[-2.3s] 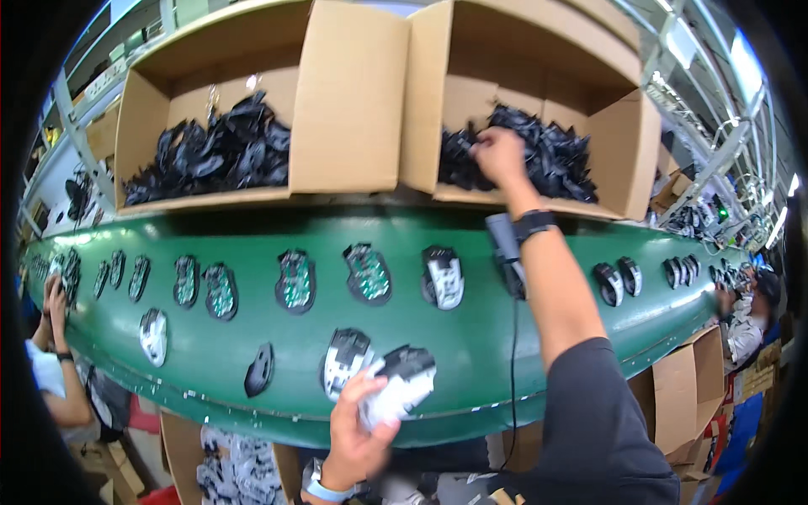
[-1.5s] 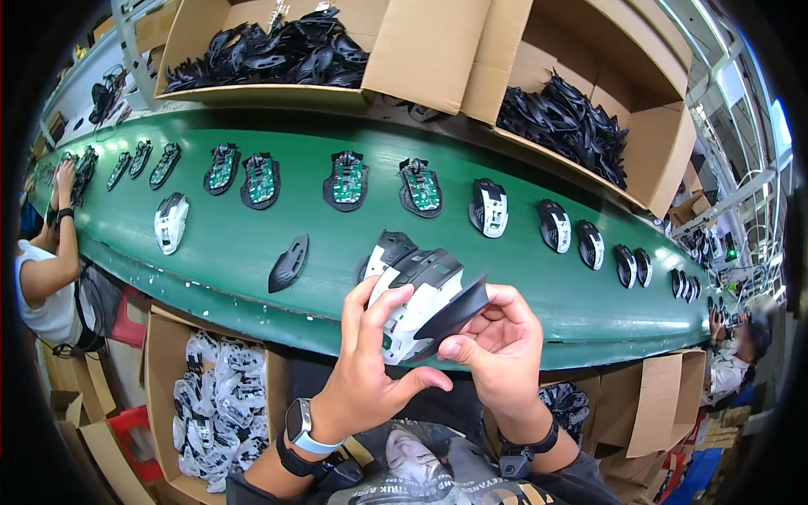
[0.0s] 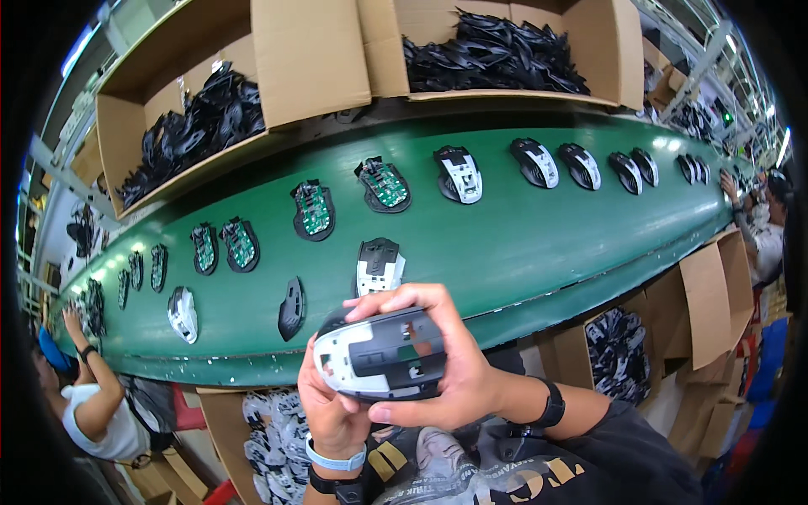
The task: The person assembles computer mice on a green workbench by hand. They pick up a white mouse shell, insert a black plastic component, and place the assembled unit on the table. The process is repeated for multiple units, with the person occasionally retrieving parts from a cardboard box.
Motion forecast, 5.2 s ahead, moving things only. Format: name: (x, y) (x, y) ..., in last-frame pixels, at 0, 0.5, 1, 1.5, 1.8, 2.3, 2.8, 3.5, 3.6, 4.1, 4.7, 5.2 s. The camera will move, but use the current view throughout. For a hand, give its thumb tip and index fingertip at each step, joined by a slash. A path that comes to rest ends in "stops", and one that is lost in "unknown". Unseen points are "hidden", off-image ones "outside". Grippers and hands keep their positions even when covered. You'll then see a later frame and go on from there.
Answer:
white and black mouse shell: (381, 356) (411, 338) (385, 259) (374, 177) (363, 179) (383, 181) stops
white and black mouse shell: (379, 266) (379, 266) (379, 266) (379, 266) (373, 268) (364, 279) (340, 276) (321, 310) (320, 313) (301, 331) (280, 336) (272, 349)
curved black plastic side panel: (394, 394) (427, 377) hidden hidden hidden hidden hidden hidden hidden hidden hidden hidden
curved black plastic side panel: hidden hidden hidden hidden hidden hidden (443, 60) (353, 310) (354, 315) (348, 339) (312, 365) (305, 380)
left hand: (359, 405)/(332, 328) (377, 392)/(355, 329) (403, 329)/(398, 305) (405, 323)/(395, 289) (407, 316)/(383, 290) (382, 315)/(351, 288) (349, 302)/(328, 278) (363, 346)/(322, 304) (360, 352)/(318, 306) (349, 376)/(304, 322) (278, 367)/(303, 332) (265, 384)/(297, 334)
right hand: (375, 415)/(381, 295) (422, 395)/(399, 294) (389, 271)/(380, 236) (381, 191)/(375, 168) (365, 172)/(369, 149) (416, 92)/(414, 79) (446, 47)/(440, 40) (376, 296)/(381, 282) (377, 301)/(381, 286) (364, 330)/(360, 278) (302, 377)/(314, 280) (299, 391)/(285, 304)

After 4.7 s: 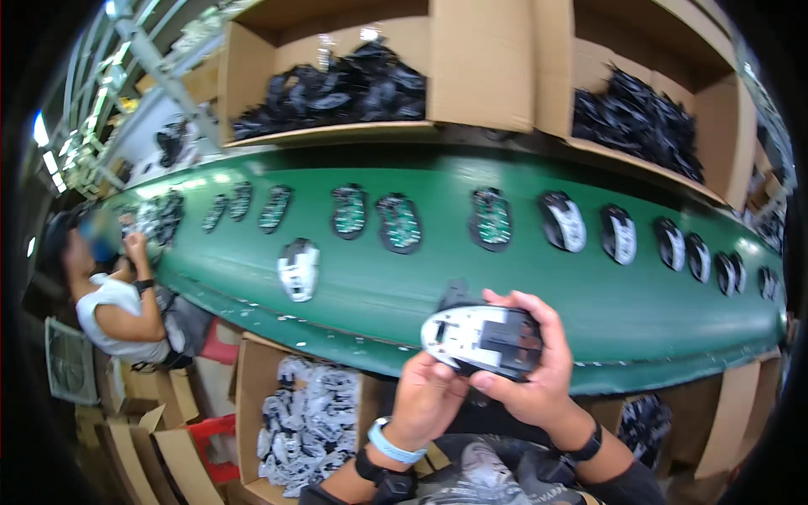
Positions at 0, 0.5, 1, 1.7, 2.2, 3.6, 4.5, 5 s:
white and black mouse shell: (481, 340) (490, 354) (479, 366) (497, 211) (528, 227) stops
white and black mouse shell: (298, 269) (298, 269) (298, 269) (298, 269) (298, 269) (428, 314) (439, 329) (445, 370)
curved black plastic side panel: hidden hidden hidden hidden hidden (547, 288) (483, 330) (460, 408)
left hand: (440, 365)/(466, 335) (440, 383)/(465, 336) (476, 403)/(468, 382) (465, 343)/(451, 316) (461, 338)/(447, 315) (412, 345)/(392, 308) (470, 392)/(427, 347) (433, 434)/(377, 366)
right hand: (470, 381)/(514, 293) (478, 397)/(507, 313) (511, 417)/(565, 295) (497, 208)/(502, 188) (510, 192)/(519, 176) (560, 313)/(562, 297) (465, 362)/(490, 342) (458, 430)/(459, 305)

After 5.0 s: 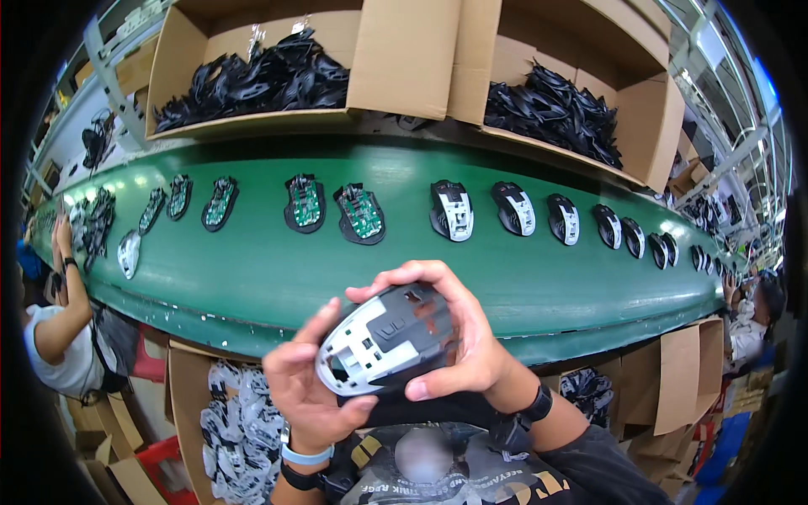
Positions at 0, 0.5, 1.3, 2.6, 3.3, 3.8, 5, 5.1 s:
white and black mouse shell: (383, 340) (378, 348) (439, 253) (448, 173) (451, 192) stops
white and black mouse shell: hidden hidden hidden hidden (242, 389) (325, 329) (416, 311) (412, 315)
curved black plastic side panel: (403, 287) (403, 287) (403, 287) (403, 287) (451, 295) (464, 280) (447, 308) (444, 313)
curved black plastic side panel: (404, 377) (383, 388) hidden hidden hidden hidden hidden hidden
left hand: (383, 410)/(313, 345) (312, 389)/(332, 320) (398, 339)/(405, 323) (269, 411)/(267, 406) (214, 391)/(228, 380) (312, 355)/(307, 316) (451, 325)/(397, 317) (455, 328)/(398, 322)
right hand: (407, 401)/(389, 273) (397, 402)/(395, 294) (437, 267)/(438, 230) (445, 176)/(442, 156) (475, 300)/(461, 267) (467, 289)/(484, 252) (456, 328)/(451, 301) (450, 327)/(447, 300)

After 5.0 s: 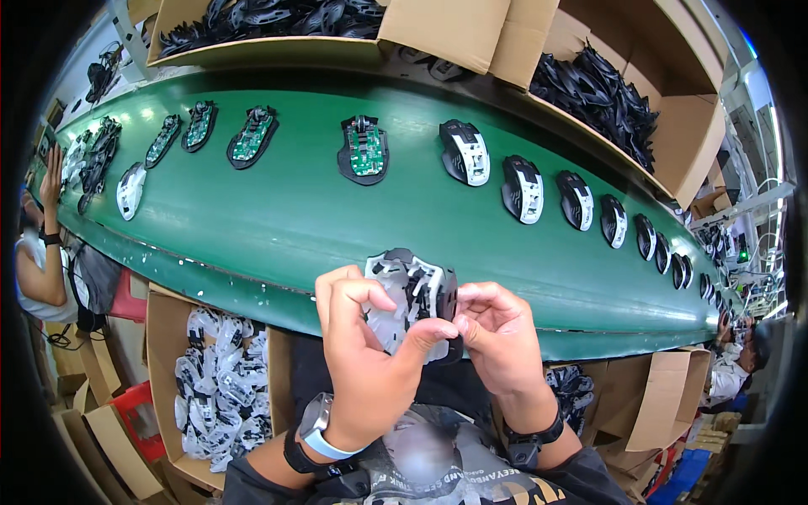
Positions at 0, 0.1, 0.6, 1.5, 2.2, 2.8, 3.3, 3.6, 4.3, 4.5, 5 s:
white and black mouse shell: (407, 300) (401, 305) (402, 290) (375, 259) (360, 267) (367, 262) (345, 267) (336, 273) (357, 252) (362, 250) (330, 304)
curved black plastic side panel: (447, 303) (442, 308) (398, 310) (344, 267) hidden hidden hidden (289, 252) (296, 252) (298, 252) (303, 252)
curved black plastic side panel: hidden hidden hidden hidden hidden (401, 272) (409, 277) (380, 258) (386, 268) (384, 276) (334, 351)
left hand: (448, 324)/(381, 305) (453, 330)/(381, 312) (393, 312)/(365, 244) (332, 226)/(366, 212) (348, 274)/(357, 226) (362, 269)/(359, 219) (330, 269)/(341, 224) (314, 282)/(321, 241) (338, 298)/(356, 240) (346, 321)/(347, 269) (278, 350)/(279, 314)
right hand: (453, 326)/(452, 290) (446, 323)/(446, 287) (395, 332)/(397, 269) (545, 87)/(544, 79) (571, 68)/(571, 64) (446, 285)/(449, 255) (419, 320)/(414, 315) (400, 303)/(390, 305) (380, 307)/(360, 284) (353, 311)/(345, 286) (314, 376)/(362, 233)

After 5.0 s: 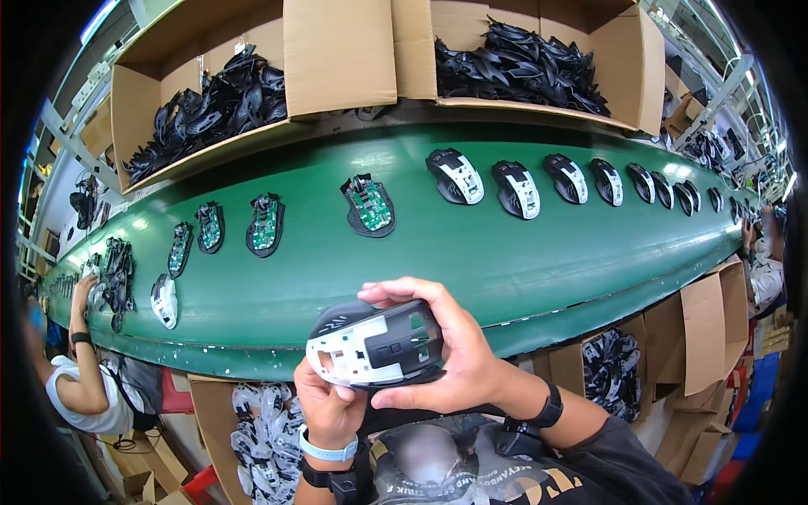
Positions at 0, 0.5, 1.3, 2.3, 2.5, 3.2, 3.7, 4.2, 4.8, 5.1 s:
white and black mouse shell: (375, 345) (367, 341) (378, 196) (386, 196) (390, 198) (395, 188) (408, 252) (411, 249) (353, 394) (349, 443)
curved black plastic side panel: (341, 312) (327, 311) (370, 217) hidden hidden hidden hidden hidden hidden hidden
black mouse base with green circuit board: (369, 206) (369, 206) (369, 206) hidden hidden hidden hidden hidden (343, 378) (337, 433)
left hand: (344, 392)/(336, 365) (333, 390)/(329, 325) (317, 328)/(310, 326) (302, 333)/(294, 330) (300, 331)/(291, 331) (293, 328)/(287, 327) (292, 333)/(286, 332) (292, 334)/(286, 333) (356, 427)/(312, 377) (351, 480)/(322, 424)
right hand: (378, 403)/(382, 285) (378, 395)/(363, 297) (365, 192)/(364, 170) (372, 201)/(371, 176) (376, 178)/(377, 164) (386, 188)/(383, 163) (402, 263)/(388, 237) (402, 264)/(399, 216) (352, 428)/(339, 367) (356, 459)/(356, 417)

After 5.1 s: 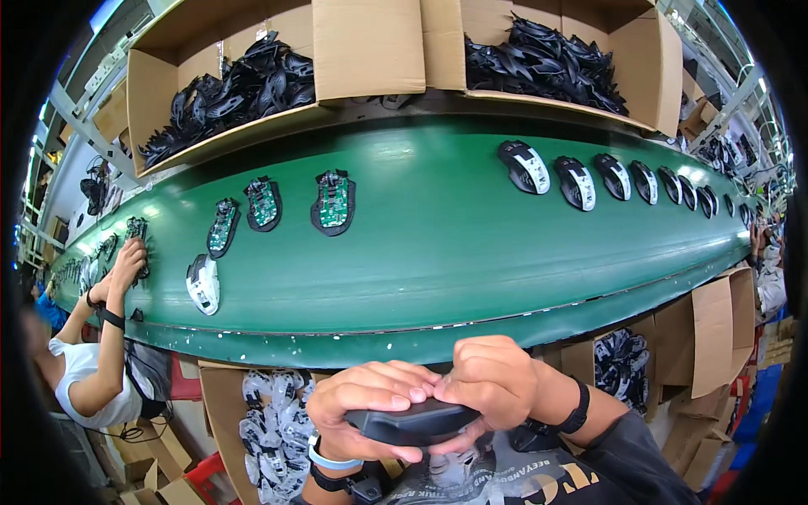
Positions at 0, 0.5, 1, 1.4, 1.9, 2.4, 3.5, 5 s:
white and black mouse shell: (412, 425) (377, 385) (411, 286) (538, 152) (533, 149) (534, 169) stops
white and black mouse shell: hidden hidden hidden hidden hidden hidden (426, 173) (441, 152)
black mouse base with green circuit board: (412, 412) (376, 366) hidden hidden hidden hidden hidden hidden
left hand: (425, 461)/(401, 401) (322, 408)/(336, 351) (377, 278)/(385, 264) (373, 434)/(386, 429) (311, 394)/(306, 395) (253, 429)/(239, 400) (397, 177)/(408, 131) (375, 149)/(431, 143)
right hand: (423, 440)/(436, 391) (412, 404)/(410, 369) (412, 311)/(392, 253) (534, 157)/(546, 134) (523, 161)/(545, 119) (528, 58)/(534, 45) (477, 162)/(486, 152) (461, 182)/(444, 158)

